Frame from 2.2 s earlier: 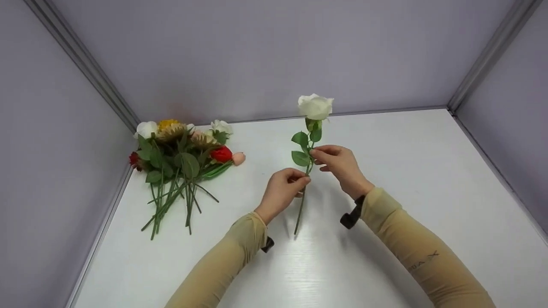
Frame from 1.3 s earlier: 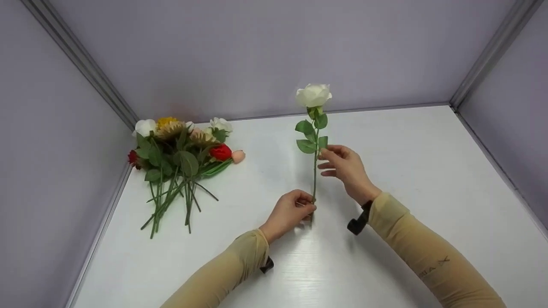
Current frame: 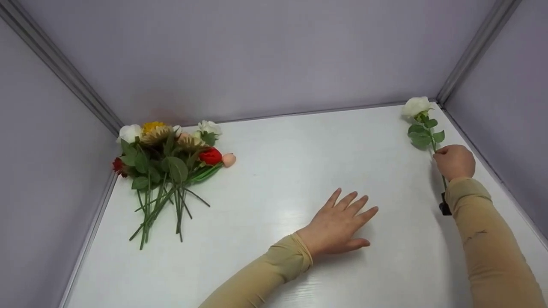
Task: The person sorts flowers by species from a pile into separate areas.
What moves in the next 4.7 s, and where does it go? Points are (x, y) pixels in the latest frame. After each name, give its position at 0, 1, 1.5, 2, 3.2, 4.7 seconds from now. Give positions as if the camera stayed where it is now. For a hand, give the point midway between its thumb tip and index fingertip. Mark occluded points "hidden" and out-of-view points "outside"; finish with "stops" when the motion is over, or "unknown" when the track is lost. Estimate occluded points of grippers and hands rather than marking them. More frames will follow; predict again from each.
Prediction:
pale yellow sunflower: (179, 173) (179, 173) (179, 173) (179, 173) (178, 174) (296, 159)
right hand: (433, 153) (433, 157) (434, 156) (397, 145) (255, 211) (295, 166)

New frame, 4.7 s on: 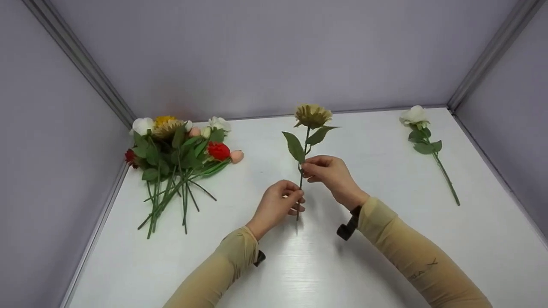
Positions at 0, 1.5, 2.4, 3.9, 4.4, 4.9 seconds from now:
pale yellow sunflower: (304, 157) (367, 149) (360, 150) (356, 148) stops
left hand: (302, 190) (346, 215) (338, 218) (224, 183) (169, 198) (165, 201)
right hand: (302, 164) (368, 152) (361, 153) (303, 178) (241, 203) (217, 211)

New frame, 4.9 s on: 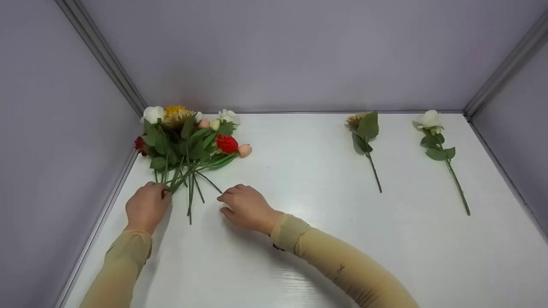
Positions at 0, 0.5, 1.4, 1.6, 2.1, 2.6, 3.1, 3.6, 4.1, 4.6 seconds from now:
red rose: (201, 164) (201, 164) (237, 148) (262, 148) (299, 153) (306, 153) (308, 151) (341, 144) (421, 137) (441, 149)
left hand: (171, 190) (170, 190) (226, 183) (251, 184) (290, 190) (296, 204) (307, 201) (333, 201) (368, 221) (384, 230)
right hand: (222, 203) (227, 202) (261, 167) (274, 159) (297, 161) (305, 159) (307, 163) (341, 153) (421, 147) (441, 158)

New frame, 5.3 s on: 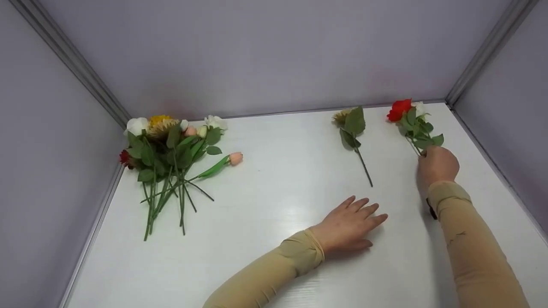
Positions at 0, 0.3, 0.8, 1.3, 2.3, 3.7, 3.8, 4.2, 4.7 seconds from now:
right hand: (421, 156) (422, 157) (424, 159) (422, 158) (352, 151) (209, 203) (211, 203) (216, 200) (230, 189)

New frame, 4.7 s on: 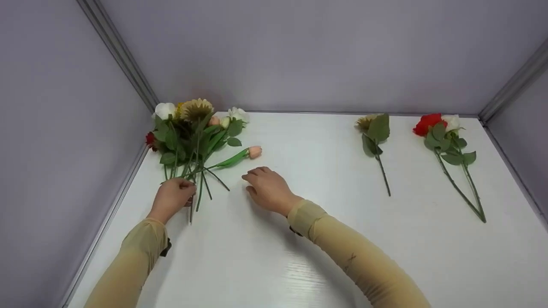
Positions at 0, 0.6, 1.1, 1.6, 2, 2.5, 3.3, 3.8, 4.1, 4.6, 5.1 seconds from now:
pale yellow sunflower: (197, 150) (234, 143) (281, 142) (293, 143) (313, 141) (363, 143) (366, 151) stops
left hand: (198, 185) (231, 180) (275, 180) (288, 184) (301, 192) (330, 204) (344, 216) (340, 216) (338, 214) (311, 199) (225, 172)
right hand: (246, 181) (273, 161) (283, 148) (291, 149) (312, 147) (361, 148) (370, 157) (372, 159) (371, 158) (355, 144) (296, 170)

